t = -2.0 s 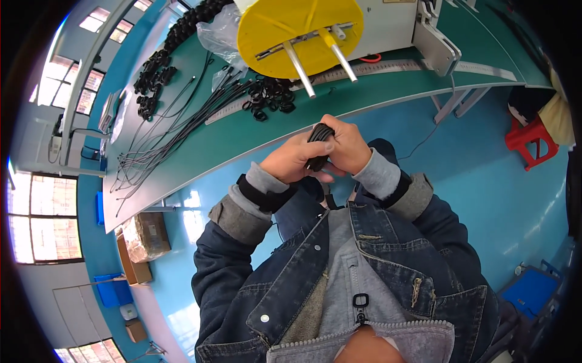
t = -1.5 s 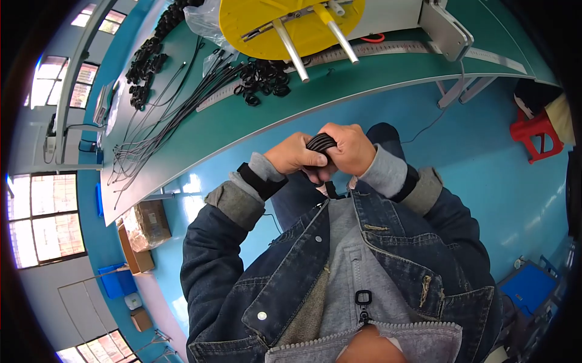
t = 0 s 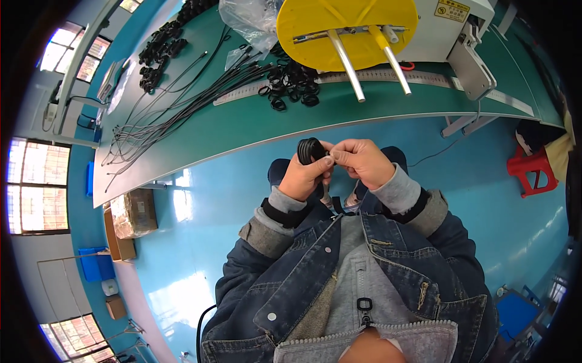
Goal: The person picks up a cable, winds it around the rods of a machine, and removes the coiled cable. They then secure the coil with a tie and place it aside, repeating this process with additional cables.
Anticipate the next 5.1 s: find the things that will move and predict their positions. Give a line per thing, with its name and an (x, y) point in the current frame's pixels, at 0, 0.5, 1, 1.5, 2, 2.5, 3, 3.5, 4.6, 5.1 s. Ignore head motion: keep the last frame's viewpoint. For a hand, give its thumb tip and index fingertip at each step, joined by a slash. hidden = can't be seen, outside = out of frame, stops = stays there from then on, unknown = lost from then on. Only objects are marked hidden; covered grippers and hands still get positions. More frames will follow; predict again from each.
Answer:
black cable: (311, 152) (330, 169) (332, 174) (338, 171) (302, 162) hidden hidden hidden hidden hidden
black cable: hidden hidden hidden hidden hidden hidden hidden (271, 123) (339, 47) (356, 57)
black elastic tie: (331, 157) (350, 155) (344, 162) (339, 170) (301, 159) hidden hidden hidden hidden hidden
left hand: (327, 155)/(328, 153) (345, 181)/(343, 180) (350, 189)/(341, 157) (344, 178)/(333, 160) (294, 147)/(322, 151) (149, 71)/(171, 67) (207, 89)/(206, 87) (255, 132)/(263, 116) (325, 57)/(325, 51) (320, 68)/(317, 54)
right hand: (334, 151)/(334, 159) (354, 175)/(347, 167) (340, 180)/(337, 163) (333, 180)/(341, 156) (346, 157)/(350, 151) (354, 179)/(356, 179) (351, 178)/(354, 177) (398, 146)/(417, 116) (412, 91)/(416, 89) (397, 149)/(399, 148)

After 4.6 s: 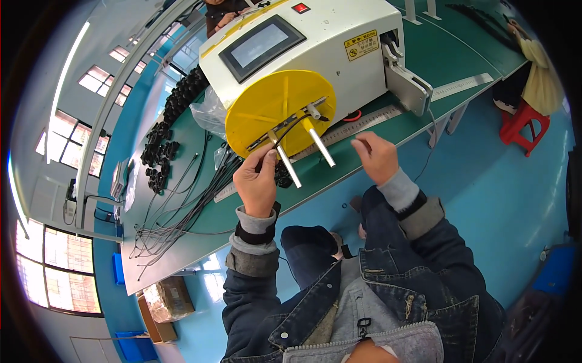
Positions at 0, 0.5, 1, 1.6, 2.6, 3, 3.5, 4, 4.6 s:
black cable: (280, 139) (291, 146) (299, 149) (303, 148) (311, 144) (319, 143) (330, 199) (325, 223) (344, 226)
left hand: (272, 153)/(272, 146) (268, 167)/(262, 157) (286, 174)/(280, 165) (303, 167)/(295, 172) (310, 159)/(296, 142) (317, 156)/(303, 143) (330, 219)/(325, 202) (323, 212)/(340, 218) (347, 238)/(343, 230)
right hand: (357, 142)/(360, 138) (368, 193)/(370, 192) (369, 199)/(371, 200) (333, 167)/(335, 160) (316, 167)/(316, 130) (312, 152)/(315, 135) (333, 191)/(334, 185) (321, 210)/(323, 204) (339, 229)/(331, 218)

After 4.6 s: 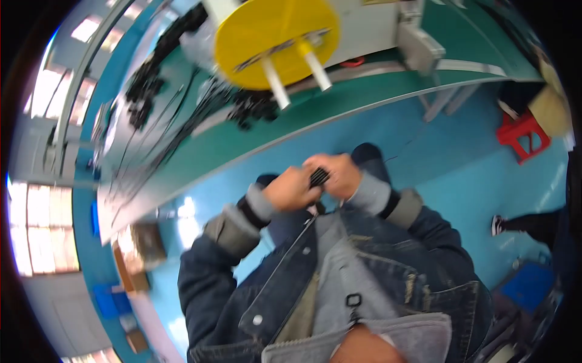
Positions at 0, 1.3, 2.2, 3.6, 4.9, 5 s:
black cable: (318, 177) (309, 195) (308, 190) (308, 174) (305, 181) (306, 180)
left hand: (320, 191)/(317, 182) (312, 210)/(306, 202) (306, 203)/(302, 192) (303, 189)/(305, 176) (295, 175)/(302, 175) (299, 176)/(305, 176)
right hand: (312, 179)/(306, 167) (310, 195)/(303, 186) (316, 177)/(309, 170) (322, 170)/(311, 169) (310, 177)/(309, 171) (309, 179)/(309, 172)

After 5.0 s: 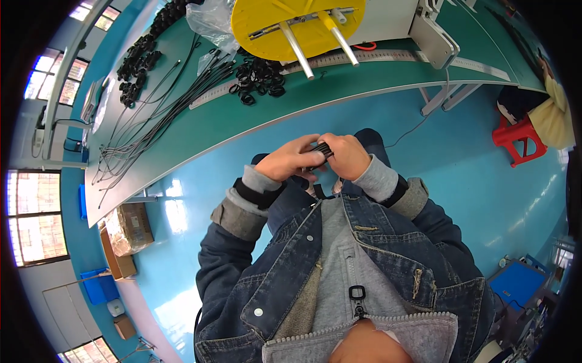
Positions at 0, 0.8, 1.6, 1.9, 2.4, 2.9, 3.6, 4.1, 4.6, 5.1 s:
black cable: (321, 152) (323, 155) (304, 152) (274, 148) (239, 114) (283, 80) (290, 125) (290, 140) (313, 158) (320, 169)
black elastic tie: hidden hidden hidden hidden (286, 79) (341, 67) (326, 111) (314, 150) (318, 141) (307, 146)
left hand: (316, 146)/(321, 148) (329, 171)/(325, 172) (318, 166)/(316, 156) (288, 147)/(278, 145) (259, 109)/(251, 116) (305, 83)/(298, 84) (313, 126)/(306, 124) (310, 145)/(306, 143) (325, 165)/(318, 159) (331, 181)/(325, 164)
right hand: (323, 151)/(323, 145) (323, 158)/(322, 148) (296, 161)/(302, 150) (257, 119)/(263, 110) (283, 78)/(286, 78) (331, 67)/(333, 68) (317, 119)/(319, 116) (320, 150)/(310, 149) (324, 154)/(314, 135) (322, 184)/(313, 156)

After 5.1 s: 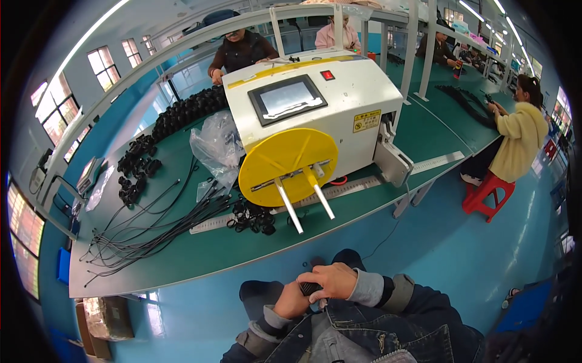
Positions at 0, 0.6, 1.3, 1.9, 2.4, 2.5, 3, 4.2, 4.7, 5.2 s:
black cable: (310, 289) (286, 277) (311, 281) (302, 287) hidden hidden hidden hidden hidden hidden
black cable: hidden hidden hidden hidden hidden hidden (185, 216) (297, 206) (291, 181) (286, 181)
black elastic tie: (298, 271) (287, 277) hidden hidden hidden hidden hidden hidden hidden hidden
left hand: (320, 296)/(314, 283) (272, 269)/(299, 262) (322, 286)/(317, 276) (311, 291)/(308, 293) (158, 210)/(146, 201) (178, 215)/(168, 204) (181, 215)/(179, 213) (286, 216)/(286, 209) (282, 186)/(282, 183) (275, 191)/(276, 186)
right hand: (313, 300)/(303, 278) (315, 261)/(312, 262) (300, 283)/(311, 277) (299, 280)/(306, 277) (322, 280)/(328, 278) (325, 279)/(331, 277) (326, 281)/(330, 276) (340, 201)/(343, 194) (318, 178)/(322, 175) (401, 347)/(374, 359)

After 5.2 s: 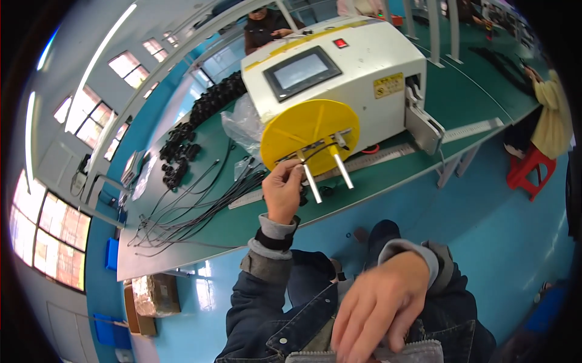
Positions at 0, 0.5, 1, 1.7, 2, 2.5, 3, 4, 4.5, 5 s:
black cable: (309, 156) (310, 158) (311, 159) (310, 154) (306, 154) (310, 156) (306, 155) (324, 170) (328, 168) (323, 167)
right hand: (390, 340)/(360, 346) (418, 362)/outside (421, 358)/outside (347, 158)/(351, 144) (340, 149)/(344, 143) (342, 150)/(346, 145) (382, 210)/(384, 208) (385, 230)/(386, 231) (375, 213)/(376, 213) (339, 191)/(348, 182)

